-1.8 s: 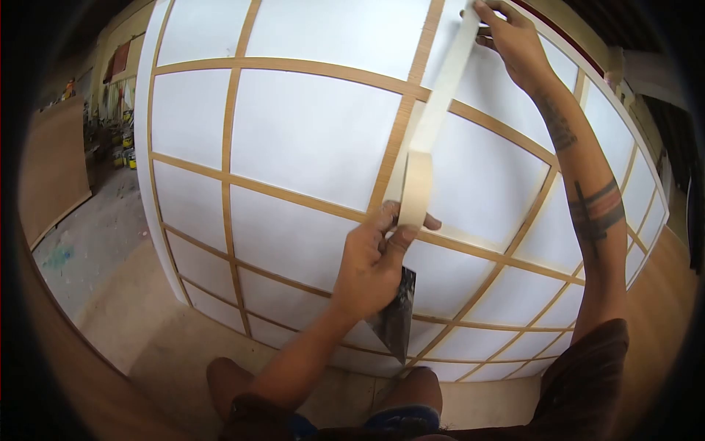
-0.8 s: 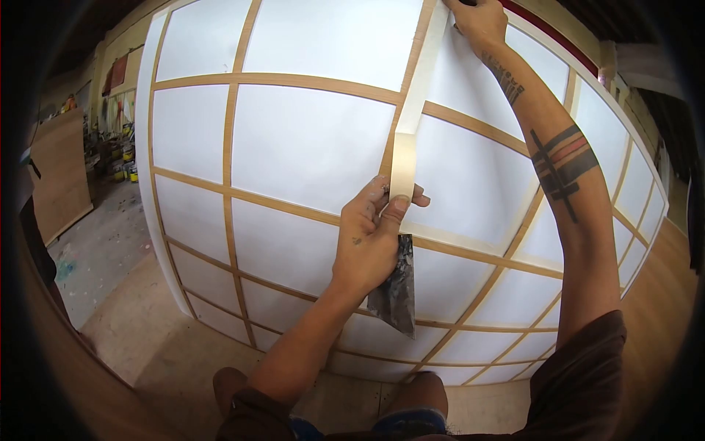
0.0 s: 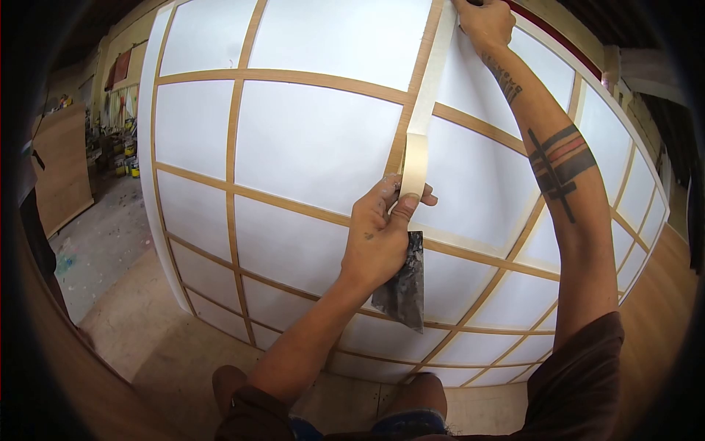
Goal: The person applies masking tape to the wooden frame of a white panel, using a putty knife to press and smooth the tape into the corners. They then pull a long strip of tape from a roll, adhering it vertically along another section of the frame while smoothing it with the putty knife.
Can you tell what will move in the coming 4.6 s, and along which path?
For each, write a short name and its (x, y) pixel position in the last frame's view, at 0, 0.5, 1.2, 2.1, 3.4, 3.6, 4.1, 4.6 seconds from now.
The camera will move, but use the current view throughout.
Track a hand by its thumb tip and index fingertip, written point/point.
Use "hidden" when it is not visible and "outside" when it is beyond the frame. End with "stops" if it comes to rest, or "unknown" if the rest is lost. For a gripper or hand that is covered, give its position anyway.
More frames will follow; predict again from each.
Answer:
masking tape roll: (414, 169) (417, 174) (422, 177) (418, 182) (442, 196) (451, 195) (445, 192) (444, 192)
metal putty knife: (403, 284) (405, 285) (409, 286) (407, 287) (410, 308) (413, 318) stops
left hand: (417, 190)/(427, 187) (418, 193)/(429, 190) (422, 197)/(432, 193) (417, 201)/(428, 195) (446, 213)/(447, 211) (450, 210)/(456, 211) (443, 205)/(448, 208) (444, 206)/(450, 207)
right hand: outside/(462, 2) outside (458, 0)/(474, 9) (461, 9)/(468, 7) (457, 10)/outside (450, 9)/(456, 5) (453, 22)/(459, 16) (453, 30)/(462, 29)

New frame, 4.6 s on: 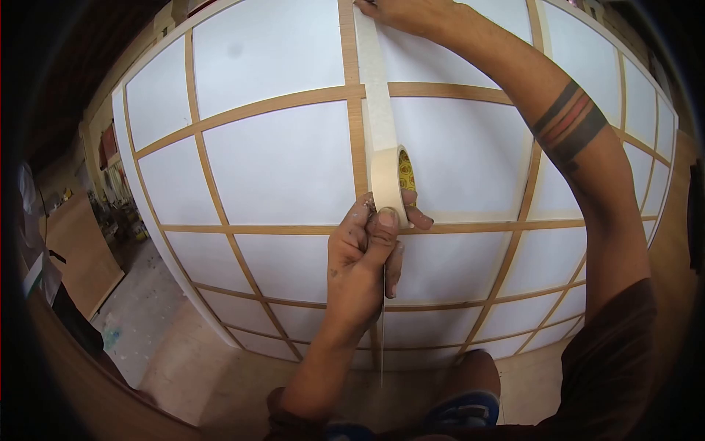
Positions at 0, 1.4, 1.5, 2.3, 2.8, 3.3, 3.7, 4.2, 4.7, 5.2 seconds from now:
masking tape roll: (392, 184) (391, 187) (390, 187) (374, 194) (372, 193) (374, 193) (376, 191) (380, 193) (392, 191) (375, 191)
metal putty knife: (383, 329) (389, 326) (389, 326) (378, 332) (372, 344) (374, 340) (377, 340) (382, 335) (395, 325) (383, 320)
left hand: (391, 201)/(409, 196) (395, 206)/(409, 197) (394, 206)/(409, 196) (377, 220)/(395, 211) (373, 229)/(396, 214) (376, 223)/(398, 212) (378, 223)/(401, 213) (387, 219)/(403, 209) (397, 210)/(410, 201) (377, 211)/(392, 204)
right hand: (362, 2)/outside outside (378, 1)/outside (385, 30)/(364, 12) (386, 34)/(366, 12) (386, 34)/(365, 14) (385, 36)/(365, 14) (386, 34)/(364, 13) outside (403, 62)/(371, 42)

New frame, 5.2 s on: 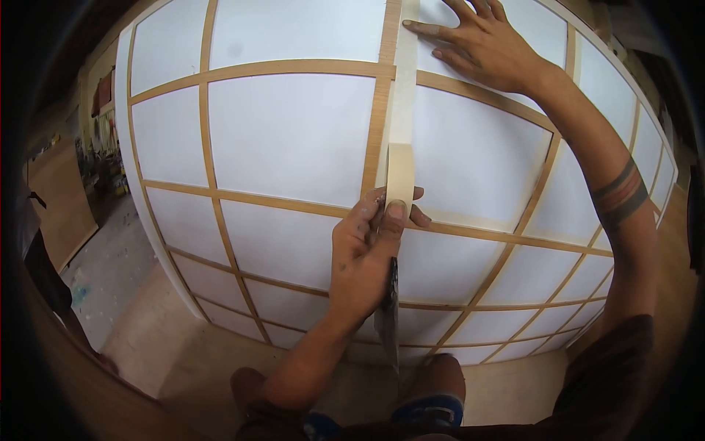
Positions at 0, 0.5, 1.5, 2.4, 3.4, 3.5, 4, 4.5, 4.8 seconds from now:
metal putty knife: (389, 315) (388, 332) (387, 320) (389, 309) (387, 313) (381, 313) (387, 313) (395, 301) (395, 300)
left hand: (403, 198)/(412, 193) (407, 208)/(421, 196) (402, 198)/(415, 194) (401, 194)/(412, 189) (396, 192)/(411, 189) (390, 192)/(405, 190) (393, 192)/(409, 193) (402, 190)/(415, 190) (402, 189)/(414, 189)
right hand: (447, 55)/(417, 27) (449, 56)/(420, 21) (442, 49)/(416, 23) (439, 44)/(415, 10) (432, 72)/(410, 47) (430, 76)/(410, 49) (434, 75)/(412, 48) (446, 64)/(410, 48) (445, 15)/outside

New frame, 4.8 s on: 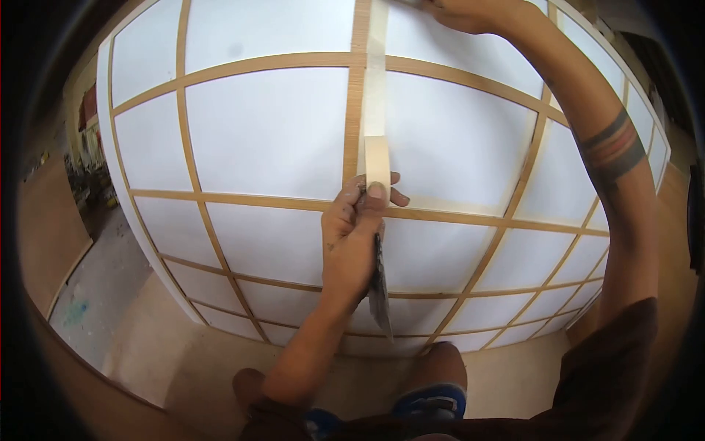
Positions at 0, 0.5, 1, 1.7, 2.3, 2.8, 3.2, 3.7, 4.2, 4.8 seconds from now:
masking tape roll: (378, 165) (374, 165) (382, 156) (374, 156) (374, 157) (377, 157) (376, 152) (387, 150) (377, 153) (376, 155)
metal putty knife: (379, 292) (377, 289) (385, 300) (394, 280) (464, 131) (414, 24) (407, 27) (403, 39) (400, 39) (405, 33)
left hand: (379, 178)/(392, 178) (376, 178)/(391, 178) (388, 173)/(403, 171) (376, 160)/(391, 159) (372, 161)/(392, 159) (374, 162)/(398, 161) (372, 158)/(396, 158) (386, 157)/(407, 154) (378, 158)/(398, 156) (377, 160)/(397, 160)
right hand: outside (424, 46)/(389, 41) (408, 53)/(386, 43) (411, 124)/(412, 112) (488, 114)/(476, 69) (454, 16)/(447, 0) (445, 16)/outside (426, 49)/(441, 43) (409, 46)/(395, 20) (421, 34)/(408, 13)

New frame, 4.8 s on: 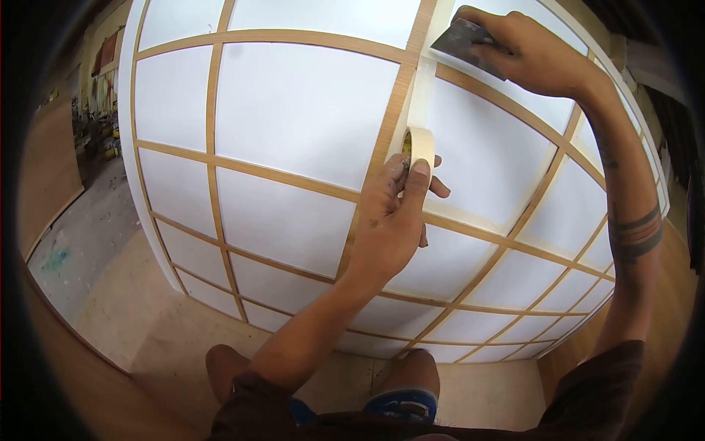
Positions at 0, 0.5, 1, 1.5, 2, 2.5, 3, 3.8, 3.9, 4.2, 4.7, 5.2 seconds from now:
masking tape roll: (420, 153) (415, 149) (402, 130) (525, 290) (393, 349) (402, 355) (426, 350) (421, 360) (427, 356) (432, 359) (424, 360) (440, 344)
metal putty knife: (467, 47) (455, 54) (461, 55) (465, 54) (581, 255) (411, 393) (422, 399) (441, 407) (437, 408) (439, 413) (437, 408) (449, 374)
left hand: (423, 158)/(436, 162) (418, 153)/(432, 157) (420, 141)/(423, 134) (523, 319)/(523, 306) (392, 360)/(391, 356) (402, 369)/(398, 367) (417, 372)/(421, 361) (406, 381)/(419, 376) (408, 376)/(420, 371) (396, 341)/(400, 345) (415, 317)/(415, 325) (445, 303)/(444, 296)
right hand: (484, 54)/(472, 29) (473, 65)/(458, 43) (472, 66)/(450, 36) (473, 55)/(455, 28) (609, 255)/(604, 262) (414, 378)/(422, 364) (417, 373)/(431, 359) (437, 368)/(439, 361) (433, 366)/(435, 359) (428, 375)/(430, 366) (420, 380)/(424, 369) (432, 368)/(440, 351)

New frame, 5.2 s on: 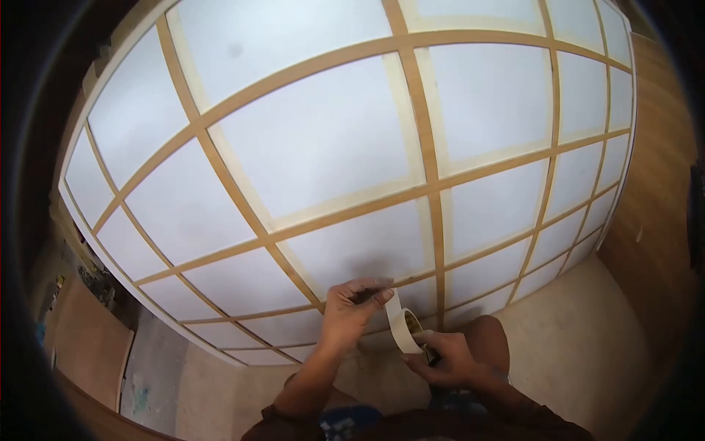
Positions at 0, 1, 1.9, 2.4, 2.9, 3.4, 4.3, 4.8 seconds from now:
masking tape roll: (408, 332) (392, 74) (431, 47) (436, 39) (432, 54) (429, 34) (411, 44) (417, 34)
metal putty knife: (432, 358) (442, 228) (479, 201) (474, 209) (465, 219) (458, 200) (439, 192) (445, 180)
left hand: (389, 291)/(387, 283) outside outside outside outside outside outside outside
right hand: (408, 359)/(411, 338) (398, 91)/(391, 107) (440, 52)/(424, 78) (439, 53)/(424, 72) (429, 69)/(416, 83) (423, 62)/(414, 67) (409, 65)/(404, 58) (418, 46)/(410, 48)

